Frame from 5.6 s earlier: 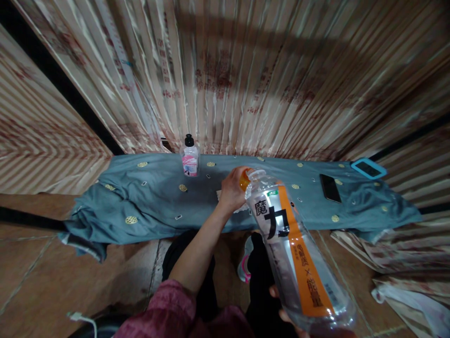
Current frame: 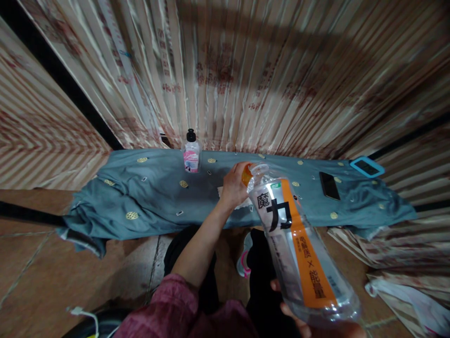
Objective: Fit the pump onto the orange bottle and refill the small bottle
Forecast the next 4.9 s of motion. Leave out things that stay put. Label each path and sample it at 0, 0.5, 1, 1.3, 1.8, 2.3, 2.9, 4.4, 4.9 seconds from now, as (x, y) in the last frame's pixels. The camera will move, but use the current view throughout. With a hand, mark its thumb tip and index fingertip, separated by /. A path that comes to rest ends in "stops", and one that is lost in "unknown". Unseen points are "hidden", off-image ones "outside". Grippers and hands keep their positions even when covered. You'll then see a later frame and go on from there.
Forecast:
large clear drink bottle with orange and silver label: (298, 246) (296, 240) (296, 230) (294, 228) (284, 218) (282, 211) (257, 215) (193, 179) (190, 180)
left hand: (256, 178)/(253, 167) (259, 177)/(252, 166) (255, 180)/(254, 163) (254, 175)/(254, 162) (246, 165)/(252, 159) (247, 164)/(251, 155) (248, 237)/(241, 199) (207, 188)/(178, 166) (205, 192)/(168, 170)
right hand: (360, 316)/(310, 262) (376, 321)/(308, 264) (356, 292)/(312, 254) (350, 288)/(307, 251) (321, 265)/(292, 235) (323, 263)/(285, 228) (293, 264)/(262, 230) (244, 235)/(233, 224) (247, 238)/(236, 227)

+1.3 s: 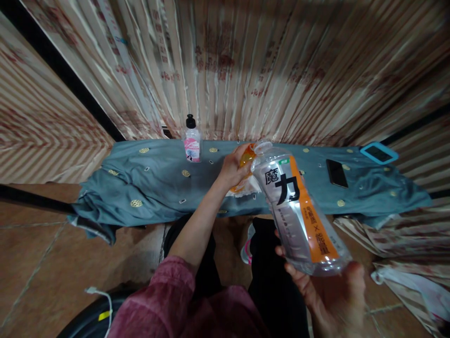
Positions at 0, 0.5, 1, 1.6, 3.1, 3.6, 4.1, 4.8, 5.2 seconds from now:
large clear drink bottle with orange and silver label: (297, 209) (286, 201) (285, 194) (258, 197) (193, 166) stops
orange pump with white tube: hidden hidden hidden (296, 181) (296, 181) (296, 181) (296, 181) (285, 179) (302, 173)
left hand: (255, 159)/(255, 146) (246, 149)/(254, 144) (247, 149)/(252, 140) (248, 216)/(241, 181) (208, 176)/(178, 154) (206, 180)/(168, 158) (203, 203)/(207, 205) (253, 179)/(237, 152) (251, 178)/(231, 151)
right hand: (355, 265)/(310, 232) (325, 245)/(295, 218) (327, 243)/(287, 211) (295, 245)/(263, 213) (246, 220)/(235, 210) (249, 223)/(238, 213) (283, 202)/(282, 196) (283, 182)/(287, 183) unknown

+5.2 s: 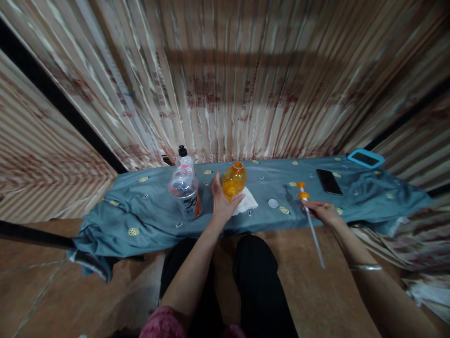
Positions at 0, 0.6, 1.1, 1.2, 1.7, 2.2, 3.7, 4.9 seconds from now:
orange pump with white tube: (292, 186) (325, 166) (329, 131) (318, 126) (246, 157) (241, 160) stops

